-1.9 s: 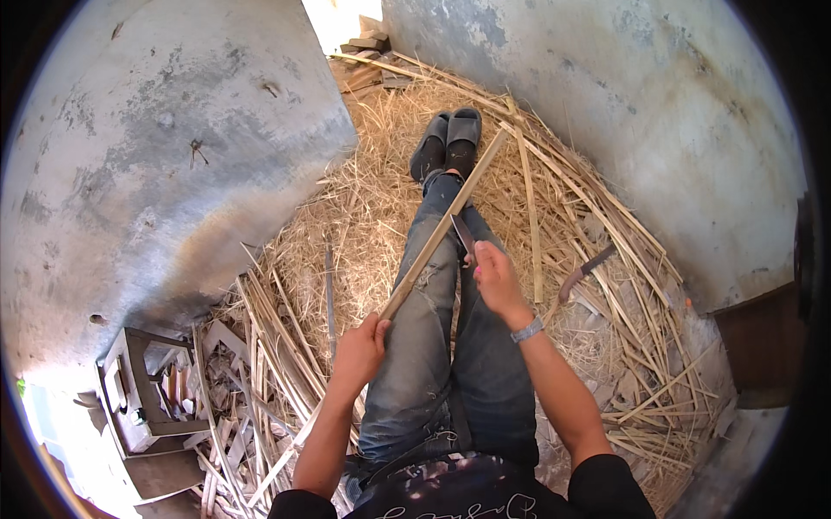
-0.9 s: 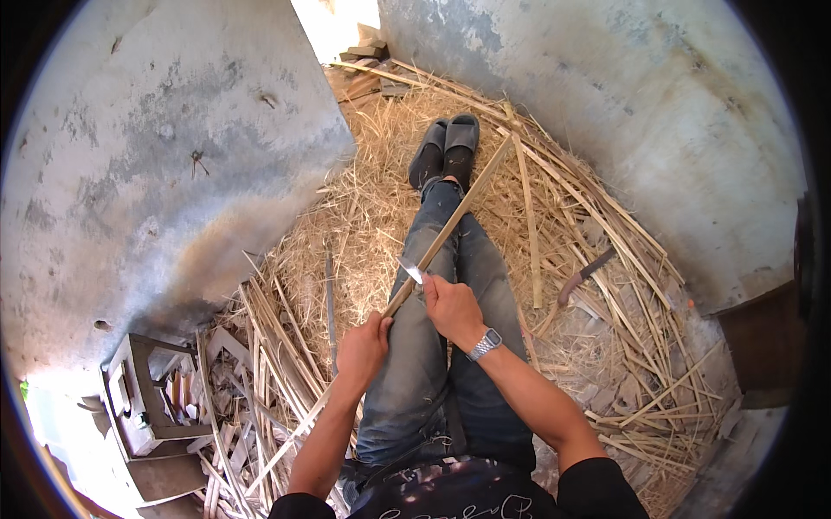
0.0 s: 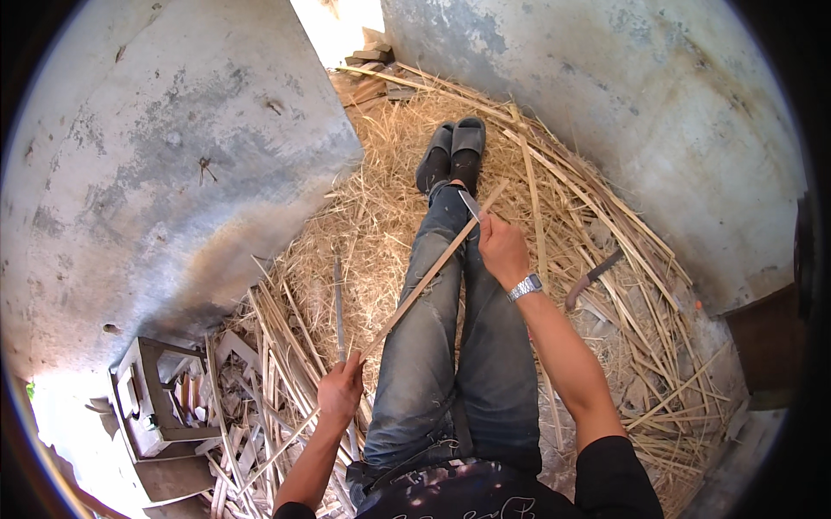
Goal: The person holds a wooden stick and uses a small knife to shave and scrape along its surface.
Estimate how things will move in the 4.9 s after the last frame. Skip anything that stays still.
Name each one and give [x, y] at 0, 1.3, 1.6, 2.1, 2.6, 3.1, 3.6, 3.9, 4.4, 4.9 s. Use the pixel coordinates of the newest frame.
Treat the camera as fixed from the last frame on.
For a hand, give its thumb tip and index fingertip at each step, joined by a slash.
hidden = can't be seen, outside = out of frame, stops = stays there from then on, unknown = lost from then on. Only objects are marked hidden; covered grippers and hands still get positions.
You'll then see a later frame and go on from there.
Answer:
long flat bamboo stick: [375, 344] [381, 348] [404, 322] [410, 315] [411, 314] [401, 320] [373, 351] [369, 348] [389, 312] [409, 299]
small knife with pink handle: [478, 215] [495, 187] [443, 261] [437, 277] [437, 279] [534, 245] [502, 214] [502, 203] [454, 243] [434, 278]
left hand: [361, 365]/[358, 352] [377, 365]/[374, 350] [391, 346]/[386, 335] [402, 335]/[397, 325] [404, 336]/[398, 322] [391, 339]/[389, 328] [357, 375]/[354, 363] [351, 374]/[347, 363] [379, 326]/[374, 320] [402, 315]/[399, 311]
right hand: [484, 214]/[487, 229] [497, 184]/[500, 200] [447, 261]/[458, 277] [437, 286]/[446, 308] [424, 290]/[433, 291] [510, 252]/[516, 253] [504, 215]/[506, 235] [501, 205]/[505, 223] [456, 245]/[463, 259] [436, 278]/[447, 292]

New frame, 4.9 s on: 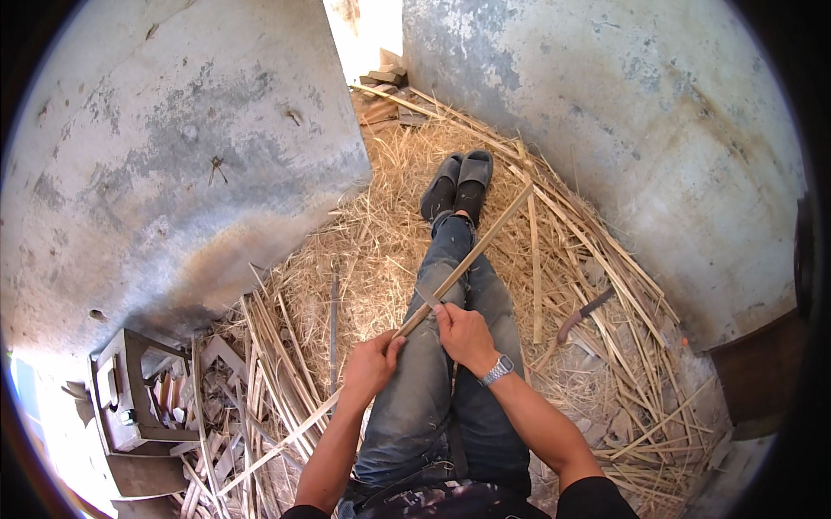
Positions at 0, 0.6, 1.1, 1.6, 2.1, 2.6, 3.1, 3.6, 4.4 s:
long flat bamboo stick: [410, 324] [410, 340] [412, 372] [389, 362] [408, 366] [403, 369] [373, 343] [381, 338] [382, 344]
small knife with pink handle: [436, 306] [460, 284] [504, 264] [423, 346] [412, 387] [441, 271] [408, 308] [399, 311] [390, 320]
left hand: [403, 339]/[399, 335] [389, 370]/[388, 353] [385, 425]/[387, 410] [390, 398]/[388, 372] [414, 417]/[407, 379] [405, 425]/[397, 385] [381, 409]/[365, 372] [386, 409]/[369, 370] [384, 421]/[369, 383]
right hand: [439, 306]/[447, 320] [444, 289]/[459, 297] [484, 251]/[473, 264] [428, 349]/[433, 366] [414, 377]/[445, 375] [440, 278]/[466, 289] [408, 316]/[439, 312] [397, 321]/[431, 322] [393, 324]/[433, 327]

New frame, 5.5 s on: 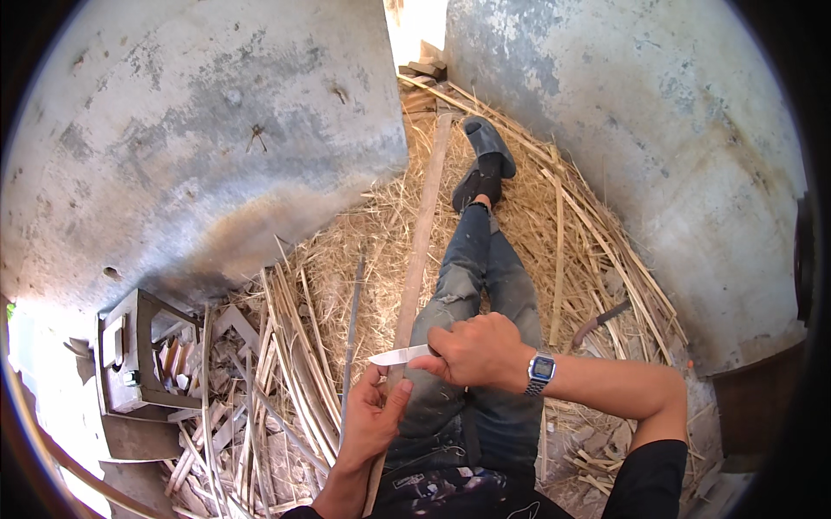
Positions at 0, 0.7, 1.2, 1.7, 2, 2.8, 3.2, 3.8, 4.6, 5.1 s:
long flat bamboo stick: [406, 315] [415, 330] [445, 327] [438, 315] [425, 317] [392, 294] [400, 293] [400, 289] [411, 297] [415, 298]
small knife with pink handle: [422, 352] [440, 245] [521, 126] [501, 157] [467, 203] [417, 309] [415, 318] [446, 306] [419, 311] [431, 282]
left hand: [409, 381]/[403, 368] [413, 405]/[408, 402] [418, 411]/[431, 402] [397, 406]/[415, 391] [393, 392]/[412, 384] [369, 340]/[389, 340] [373, 334]/[393, 337] [376, 321]/[400, 325] [389, 325]/[403, 333] [393, 333]/[417, 329]
right hand: [416, 356]/[456, 348] [447, 248]/[477, 260] [530, 126]/[537, 162] [506, 160]/[519, 184] [472, 212]/[489, 229] [425, 307]/[449, 317] [425, 316]/[445, 326] [451, 308]/[465, 326] [426, 311]/[452, 321] [436, 288]/[451, 300]

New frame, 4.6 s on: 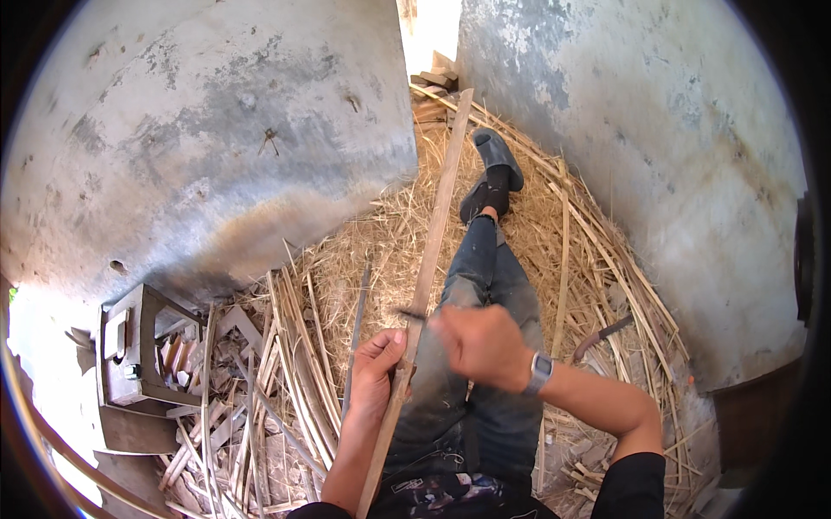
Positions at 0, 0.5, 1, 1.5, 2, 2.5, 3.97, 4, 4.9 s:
long flat bamboo stick: [419, 305] [424, 306] [424, 308] [425, 311] [425, 314] [439, 313] [420, 322] [420, 322] [414, 344]
small knife with pink handle: [427, 318] [440, 290] [434, 296] [430, 318] [447, 306] [469, 221] [424, 359] [424, 359] [435, 325]
left hand: [397, 331]/[410, 339] [401, 338]/[424, 336] [399, 330]/[420, 321] [403, 335]/[424, 330] [393, 339]/[416, 345] [422, 365]/[434, 339] [409, 374]/[421, 336] [409, 374]/[421, 337] [398, 383]/[420, 352]
right hand: [434, 318]/[458, 329] [445, 297]/[458, 309] [440, 299]/[454, 316] [438, 313]/[456, 327] [423, 328]/[461, 319] [478, 221]/[486, 244] [421, 367]/[445, 358] [422, 366]/[447, 357] [434, 334]/[457, 330]

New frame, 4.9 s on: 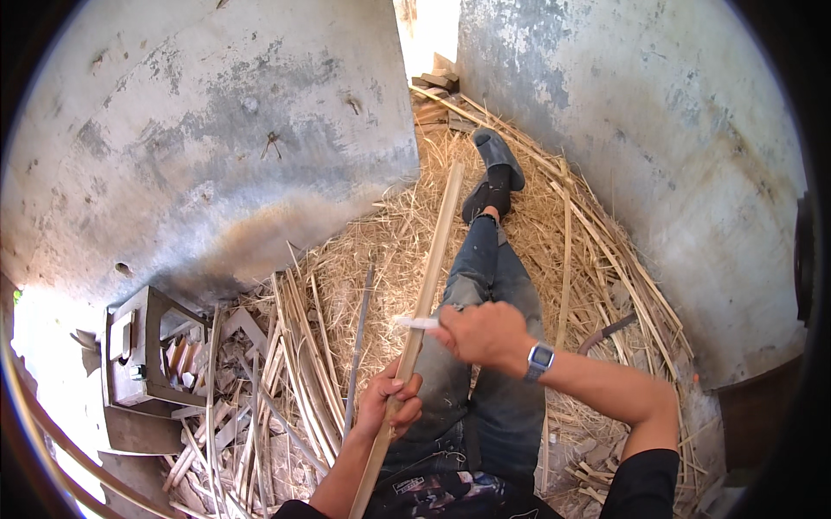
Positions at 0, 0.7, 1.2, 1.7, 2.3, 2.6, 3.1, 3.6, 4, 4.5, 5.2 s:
long flat bamboo stick: [414, 341] [424, 365] [415, 369] [425, 363] [419, 360] [425, 354] [423, 349] [419, 341] [427, 339] [435, 324] [440, 331]
small knife with pink handle: [435, 323] [487, 263] [505, 222] [509, 218] [462, 284] [466, 259] [431, 327] [448, 302] [459, 295] [482, 260] [480, 262]
left hand: [398, 380]/[420, 350] [406, 410]/[424, 380] [388, 425]/[411, 396] [398, 431]/[419, 396] [400, 419]/[417, 384] [413, 420]/[413, 376] [418, 407]/[413, 367] [409, 395]/[416, 361] [417, 395]/[426, 360] [417, 383]/[429, 355] [422, 382]/[428, 369]
right hand: [433, 332]/[456, 328] [475, 282]/[494, 283] [507, 230]/[522, 247] [474, 242]/[505, 244] [429, 318]/[465, 298] [469, 261]/[478, 268] [438, 333]/[450, 335] [449, 328]/[449, 325] [461, 303]/[468, 305] [487, 262]/[499, 283] [483, 266]/[497, 279]

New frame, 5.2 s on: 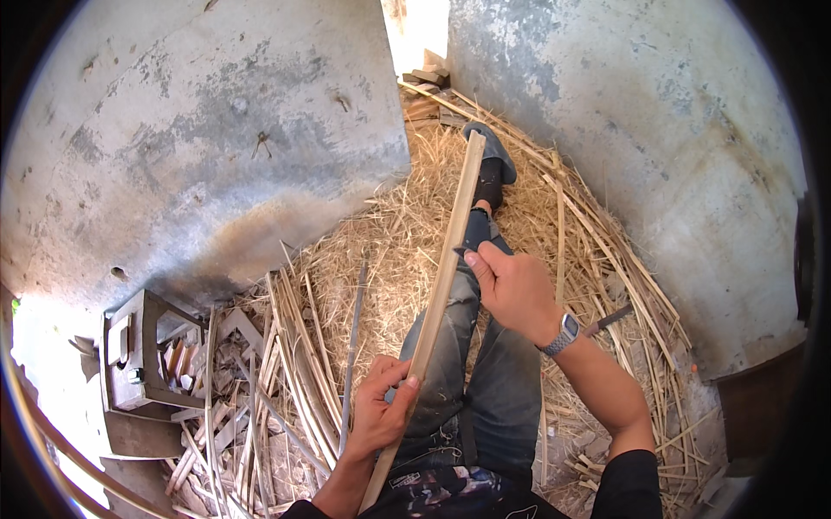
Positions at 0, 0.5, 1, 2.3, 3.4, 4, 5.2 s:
long flat bamboo stick: [430, 324] [415, 325] [411, 325] [414, 325] [396, 328] [397, 322] [450, 299]
small knife with pink handle: [469, 254] [436, 312] [434, 326] [427, 345] [447, 342] [410, 343] [487, 280]
left hand: [413, 377]/[419, 363] [401, 363]/[405, 351] [399, 359]/[404, 347] [394, 355]/[402, 351] [399, 362]/[398, 342] [381, 349]/[403, 342] [413, 388]/[419, 370]
right hand: [471, 258]/[486, 271] [441, 313]/[458, 318] [436, 327]/[453, 332] [425, 354]/[443, 355] [431, 360]/[440, 347] [417, 350]/[430, 350] [471, 236]/[482, 261]

